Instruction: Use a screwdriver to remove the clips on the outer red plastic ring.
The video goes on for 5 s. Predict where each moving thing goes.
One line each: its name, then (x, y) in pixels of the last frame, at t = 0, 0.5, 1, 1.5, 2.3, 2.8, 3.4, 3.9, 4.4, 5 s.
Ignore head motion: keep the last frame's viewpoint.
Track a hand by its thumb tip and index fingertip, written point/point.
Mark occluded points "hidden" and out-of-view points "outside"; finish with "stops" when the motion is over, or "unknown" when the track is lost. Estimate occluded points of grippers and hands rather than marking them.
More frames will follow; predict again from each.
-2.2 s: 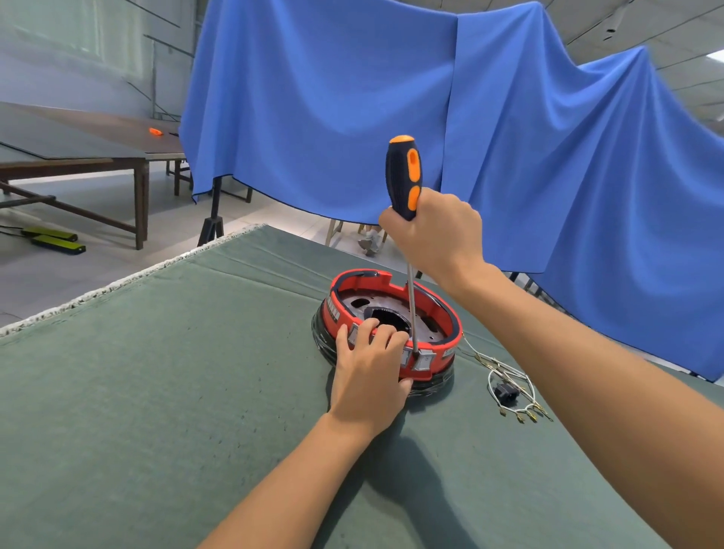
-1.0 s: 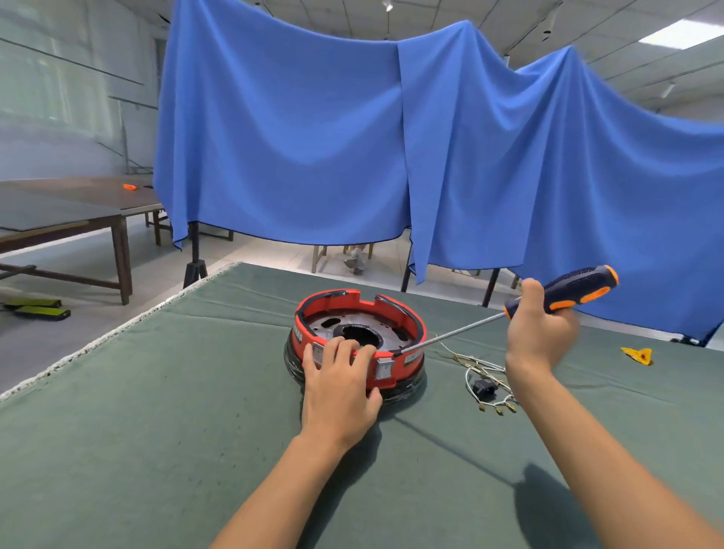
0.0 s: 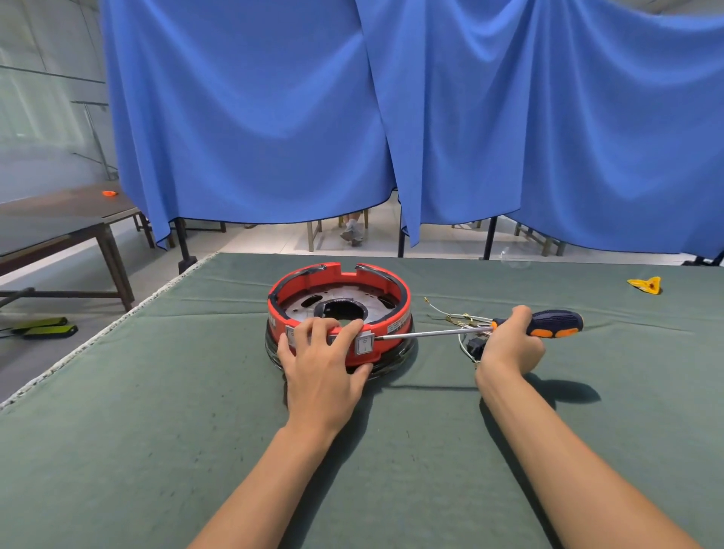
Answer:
black and orange screwdriver: (496, 327) (472, 304) (463, 300) (494, 331) (481, 327) (459, 313) (488, 321) (482, 327) (465, 318) (475, 321)
right hand: (518, 312)/(503, 322) (491, 286)/(474, 300) (479, 281)/(465, 296) (523, 317)/(499, 327) (507, 313)/(487, 327) (480, 295)/(466, 312) (514, 302)/(487, 318) (510, 311)/(485, 326) (490, 298)/(469, 313) (504, 301)/(480, 316)

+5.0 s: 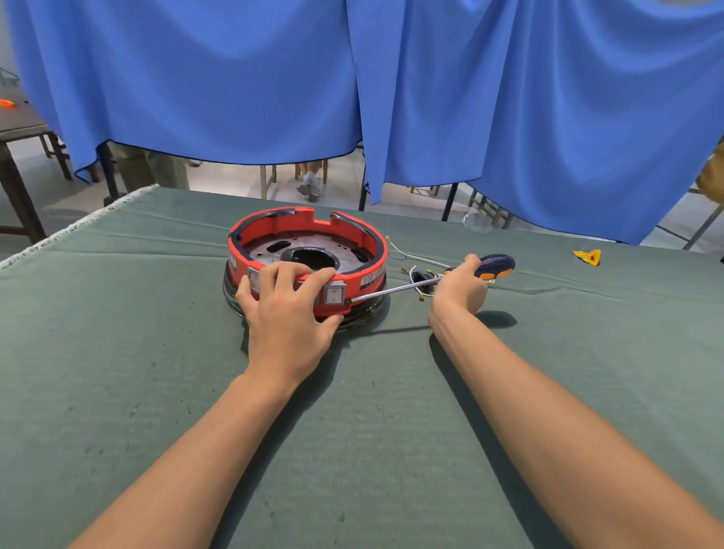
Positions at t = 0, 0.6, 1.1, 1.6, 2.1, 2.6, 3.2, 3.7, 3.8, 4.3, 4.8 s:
black and orange screwdriver: (443, 278) (420, 269) (444, 265) (461, 282) (465, 246) (440, 291) (466, 289) (450, 309) (455, 310) (518, 240) (407, 256)
small gray square clip: (335, 293) (335, 293) (335, 293) (335, 293) (335, 293) (335, 293) (335, 293) (344, 290) (350, 285) (339, 249) (361, 261)
left hand: (337, 316)/(329, 271) (338, 316)/(331, 274) (344, 316)/(335, 268) (345, 314)/(336, 265) (349, 312)/(339, 264) (347, 325)/(339, 283) (353, 307)/(342, 265) (362, 295)/(346, 262) (366, 291)/(351, 261) (360, 257)/(347, 234) (382, 275)/(367, 250)
right hand: (473, 260)/(449, 274) (443, 246)/(425, 262) (466, 245)/(447, 262) (470, 264)/(459, 277) (480, 219)/(471, 236) (458, 273)/(445, 287) (487, 267)/(475, 280) (461, 290)/(451, 307) (467, 291)/(456, 307) (543, 204)/(530, 232) (376, 259)/(383, 246)

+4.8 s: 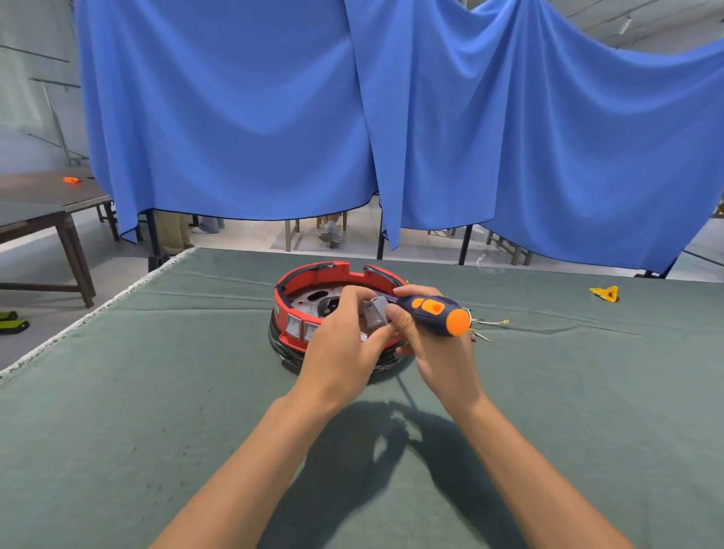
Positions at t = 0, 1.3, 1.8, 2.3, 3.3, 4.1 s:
black and orange screwdriver: (416, 306) (465, 325) (452, 281) (429, 256) (420, 255) (384, 200)
small gray square clip: (376, 312) (431, 345) stops
left hand: (396, 322)/(381, 301) (353, 345)/(341, 317) (349, 364)/(337, 322) stops
right hand: (390, 309)/(395, 298) (442, 319)/(449, 313) (440, 275)/(444, 270) (420, 236)/(430, 260) (407, 240)/(421, 264) (371, 182)/(383, 205)

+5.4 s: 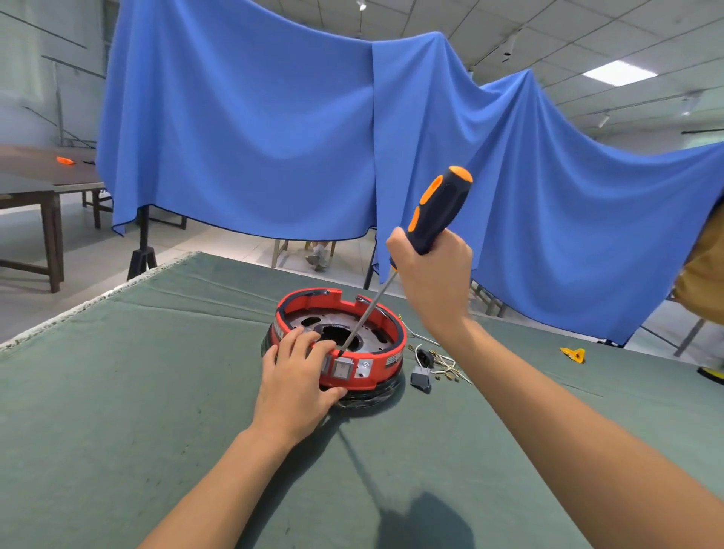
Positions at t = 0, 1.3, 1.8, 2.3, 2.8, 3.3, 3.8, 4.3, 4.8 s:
black and orange screwdriver: (408, 246) (348, 239) (323, 255) (315, 251) (422, 244) (443, 268) (442, 270) (425, 285) (452, 279)
right hand: (398, 237)/(418, 265) (340, 231)/(350, 247) (313, 250)/(339, 260) (303, 247)/(322, 256) (415, 230)/(427, 254) (439, 250)/(447, 275) (438, 252)/(449, 280) (416, 269)/(419, 293) (455, 258)/(458, 278)

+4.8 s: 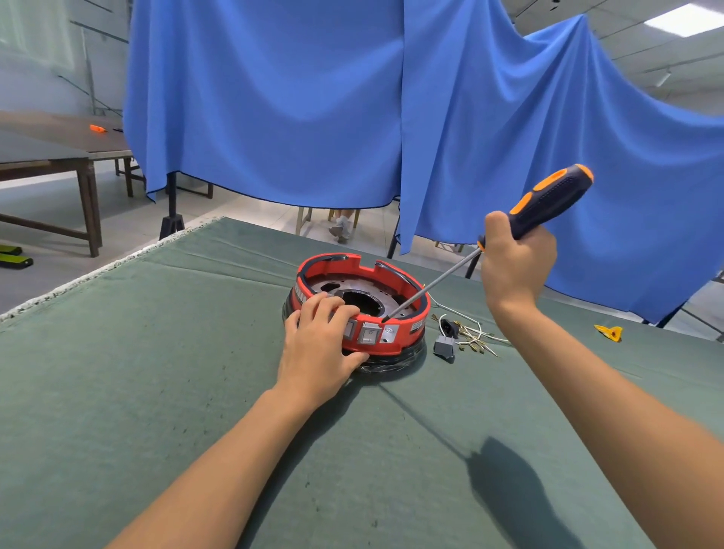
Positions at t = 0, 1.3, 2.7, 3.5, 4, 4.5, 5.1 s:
black and orange screwdriver: (486, 242) (492, 282) (494, 342) (474, 344) (458, 331) (469, 339) (474, 350)
right hand: (492, 218)/(494, 241) (509, 259)/(499, 271) (518, 330)/(500, 337) (496, 336)/(481, 343) (473, 317)/(462, 324) (491, 328)/(475, 336) (505, 345)/(481, 348)

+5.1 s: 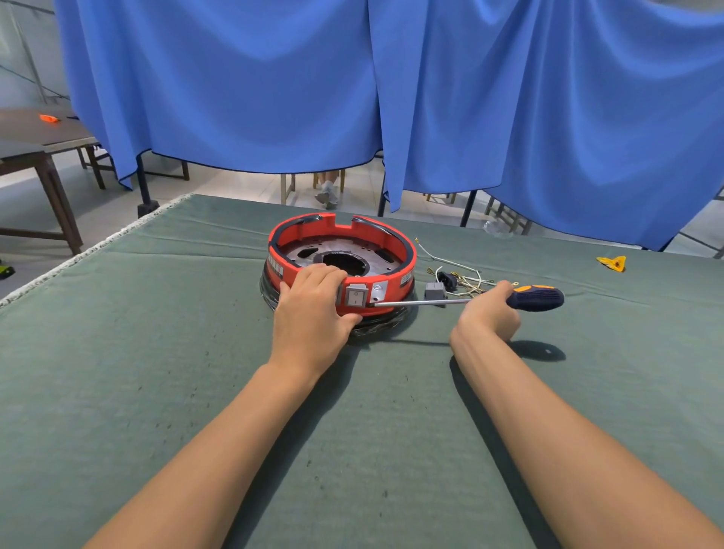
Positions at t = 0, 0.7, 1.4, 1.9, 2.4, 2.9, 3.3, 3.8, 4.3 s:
black and orange screwdriver: (475, 300) (441, 285) (444, 294) (461, 292) (464, 303) (453, 296) (480, 286) (485, 293) (470, 285)
small gray square clip: (355, 295) (355, 295) (355, 295) (355, 295) (355, 295) (355, 295) (361, 292) (375, 289) (379, 292)
left hand: (358, 316)/(342, 272) (357, 314)/(347, 277) (358, 316)/(346, 271) (358, 316)/(344, 271) (358, 311)/(353, 271) (360, 313)/(354, 277) (364, 304)/(355, 270) (379, 302)/(365, 278) (374, 309)/(370, 274)
right hand: (507, 290)/(482, 297) (471, 266)/(458, 273) (473, 276)/(453, 287) (484, 274)/(464, 285) (474, 289)/(465, 302) (463, 281)/(454, 295) (485, 271)/(487, 282) (492, 277)/(487, 291) (436, 254)/(449, 254)

